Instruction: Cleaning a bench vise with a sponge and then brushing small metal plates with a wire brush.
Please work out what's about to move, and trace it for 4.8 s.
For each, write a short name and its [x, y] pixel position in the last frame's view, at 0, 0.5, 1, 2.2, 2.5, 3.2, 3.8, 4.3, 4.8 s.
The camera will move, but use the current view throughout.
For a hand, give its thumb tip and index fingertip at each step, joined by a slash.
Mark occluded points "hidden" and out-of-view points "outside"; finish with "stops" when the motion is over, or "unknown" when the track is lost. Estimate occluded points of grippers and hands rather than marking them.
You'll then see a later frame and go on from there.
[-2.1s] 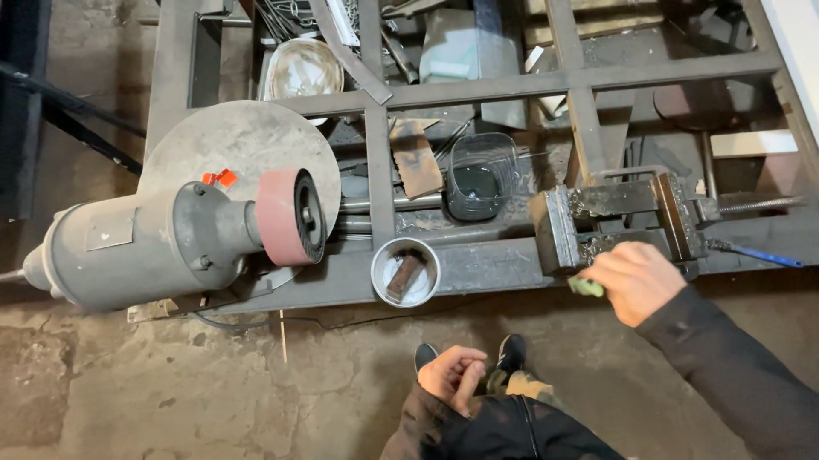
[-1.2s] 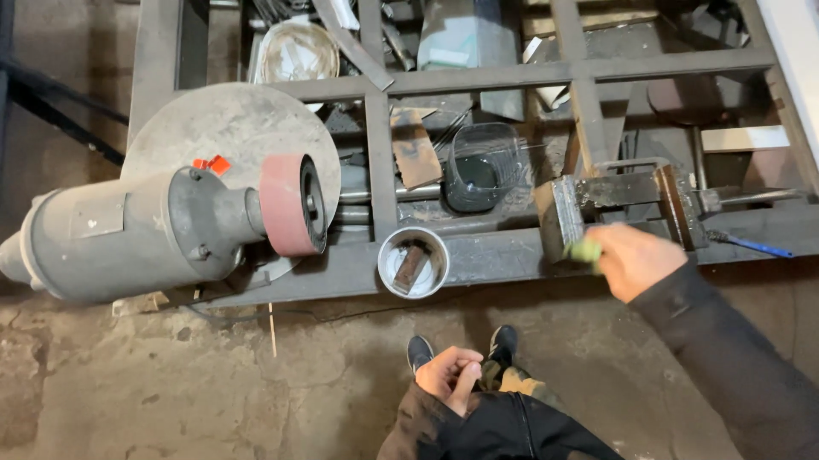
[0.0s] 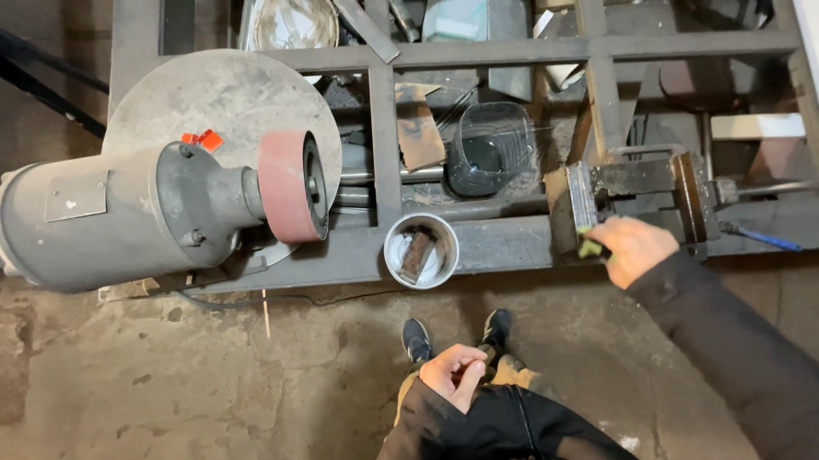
green and black camouflage-patterned brush (sponge): [590, 244] [591, 244] [585, 243] [588, 188] [563, 192] [564, 190] [600, 173] [583, 243] [615, 232]
left hand: [479, 368]/[482, 363] [486, 369]/[490, 363] [484, 367]/[486, 361] [529, 370]/[530, 367] [580, 373]/[582, 370] [575, 374]/[575, 369] [560, 380]/[561, 378] [560, 378]/[560, 374] [554, 384]/[553, 380]
right hand: [617, 244]/[596, 235] [612, 247]/[593, 233] [605, 242]/[590, 231] [593, 195]/[592, 171] [570, 186]/[558, 176] [583, 189]/[564, 172] [607, 177]/[599, 157] [592, 252]/[578, 231] [618, 248]/[618, 213]

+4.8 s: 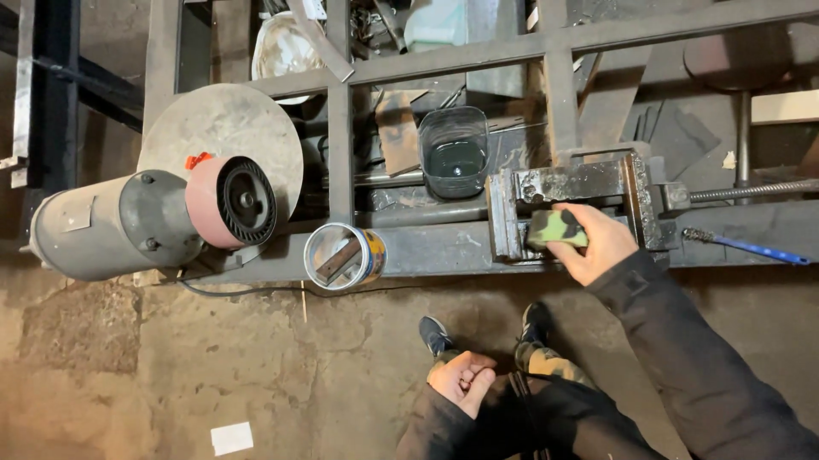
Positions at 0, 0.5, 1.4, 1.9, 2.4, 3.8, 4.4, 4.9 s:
green and black camouflage-patterned brush (sponge): [555, 229] [539, 284] [584, 238] [523, 239] [596, 230] [537, 180] [533, 182] [663, 282]
left hand: [488, 375]/[490, 371] [487, 376]/[488, 371] [467, 364]/[471, 360] [464, 361]/[470, 356] [459, 353]/[462, 348] [469, 345]/[473, 341] [456, 342]/[461, 337] [445, 348]/[450, 344]
right hand: [557, 245]/[560, 208] [550, 284]/[542, 270] [593, 251]/[599, 227] [532, 267]/[530, 228] [603, 254]/[611, 225] [546, 209]/[546, 185] [546, 198]/[547, 178] [655, 284]/[674, 275]

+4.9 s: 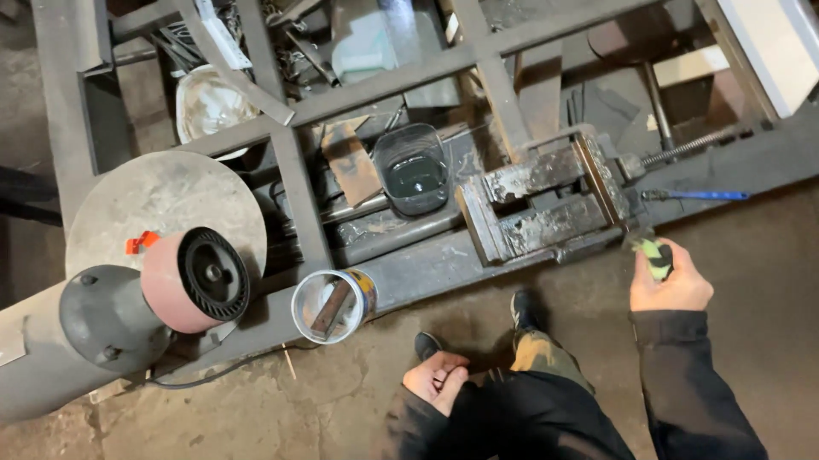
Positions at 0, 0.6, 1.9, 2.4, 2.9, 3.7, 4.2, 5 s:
green and black camouflage-patterned brush (sponge): [651, 253] [593, 250] [528, 294] [539, 277] [486, 293] [645, 228] [631, 273] [671, 252]
metal bench vise with screw handle: [545, 204] [545, 204] [545, 204] [545, 204] [545, 204] [545, 204] [545, 204] [491, 219]
left hand: [462, 374]/[465, 367] [457, 400]/[460, 395] [469, 393]/[473, 387] [455, 399]/[458, 394] [455, 403]/[459, 398] [584, 369]/[585, 362] [638, 300]/[615, 276] [687, 275]/[650, 246]
right hand: [644, 257]/[659, 244] [592, 249]/[597, 237] [533, 302]/[532, 282] [535, 278]/[544, 263] [489, 295]/[489, 278] [653, 234]/[642, 215] [656, 289]/[638, 250] [671, 167]/[659, 151]

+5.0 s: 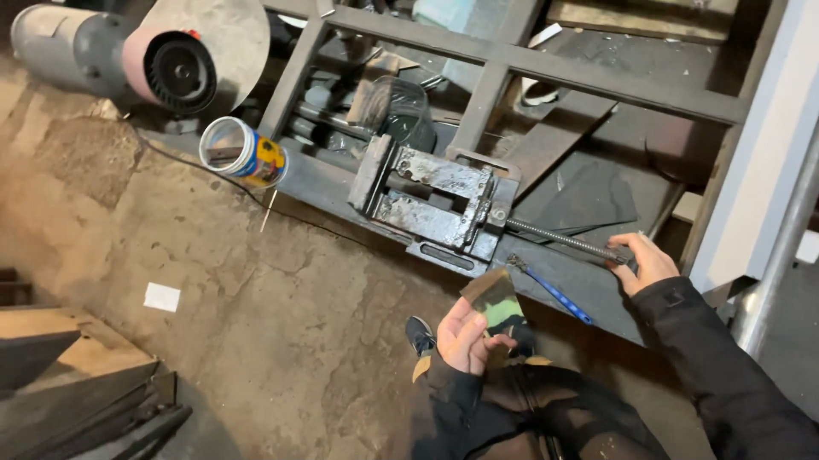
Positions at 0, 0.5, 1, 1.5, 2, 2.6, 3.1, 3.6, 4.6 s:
green and black camouflage-patterned brush (sponge): [494, 300] [466, 297] [468, 304] [466, 306] [465, 309] [455, 323] [457, 328] [449, 332] [448, 335]
metal bench vise with screw handle: [435, 199] [441, 193] [442, 194] [440, 194] [442, 188] [438, 184] [444, 190] [452, 191] [456, 198]
left hand: [483, 323]/[487, 286] [453, 317]/[445, 300] [453, 323]/[449, 304] [450, 324]/[452, 304] [447, 323]/[452, 308] [440, 342]/[443, 325] [441, 345]/[446, 328] [431, 345]/[439, 329] [430, 347]/[438, 329]
right hand: [615, 267]/[614, 245] [661, 275]/[676, 259] [676, 269]/[665, 261] [653, 280]/[657, 269] [656, 216]/[655, 215] [631, 155]/[644, 156] [621, 144]/[635, 162] [643, 161]/[616, 215] [676, 155]/[645, 168]

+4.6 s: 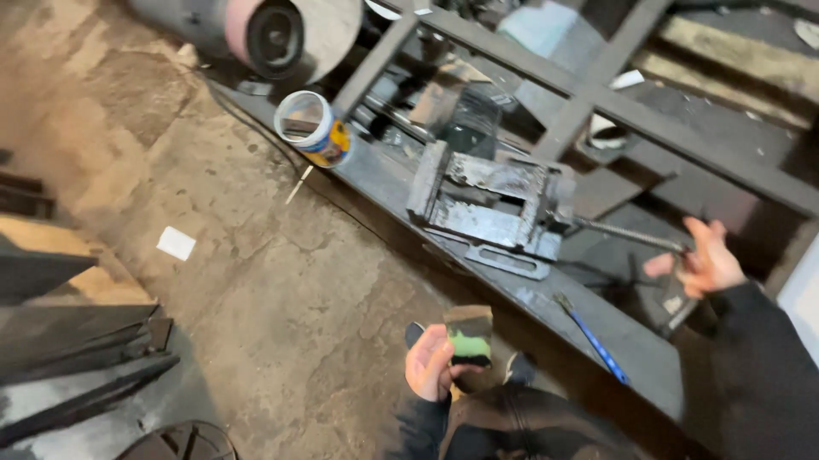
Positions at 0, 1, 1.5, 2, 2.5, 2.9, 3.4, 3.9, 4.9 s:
green and black camouflage-patterned brush (sponge): [468, 336] [474, 326] [474, 317] [485, 305] [495, 316] [493, 307] [493, 300] [492, 303] [486, 303]
left hand: [449, 343]/[459, 328] [453, 334]/[461, 322] [454, 320]/[464, 311] [464, 322]/[470, 306] [476, 322]/[483, 305] [472, 314]/[481, 300] [474, 312]/[482, 297] [473, 310]/[481, 295] [466, 314]/[475, 298]
right hand: [726, 215]/[688, 221] [698, 240]/[698, 231] [742, 186]/[668, 214] [699, 210]/[695, 196] [748, 230]/[682, 217] [754, 230]/[674, 222] [794, 232]/[709, 217] [721, 220]/[677, 226] [716, 203]/[657, 215]

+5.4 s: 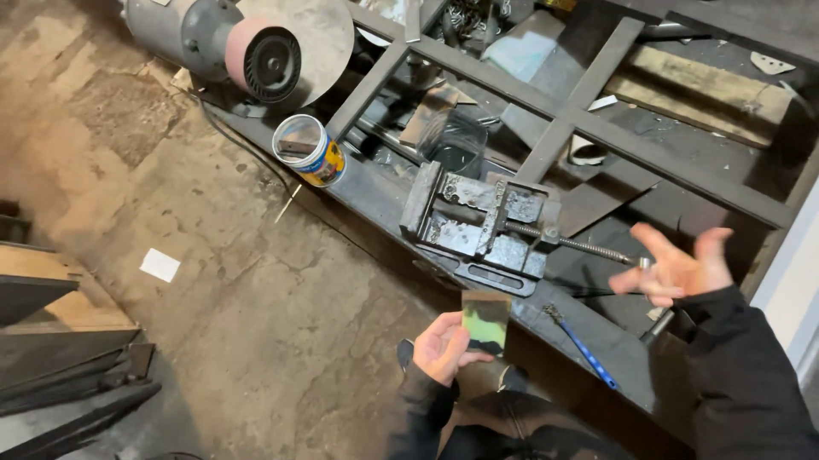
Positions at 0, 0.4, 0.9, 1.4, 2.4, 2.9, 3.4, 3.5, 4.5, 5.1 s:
green and black camouflage-patterned brush (sponge): [485, 322] [487, 324] [491, 303] [479, 270] [476, 245] [506, 215] [517, 181] [515, 189] [513, 164] [510, 179]
left hand: [463, 332]/[471, 314] [464, 335]/[471, 318] [470, 312]/[479, 299] [455, 290]/[466, 289] [398, 284]/[410, 286] [389, 286]/[401, 287] [388, 287]/[400, 288] stops
right hand: [724, 223]/[638, 225] [745, 225]/[672, 205] [536, 332]/[543, 289] [478, 294]/[497, 281] [498, 252]/[489, 230] [500, 236]/[523, 193] [519, 182]/[528, 172] [518, 195]/[524, 188] [513, 169]/[518, 159] [503, 181]/[509, 176]

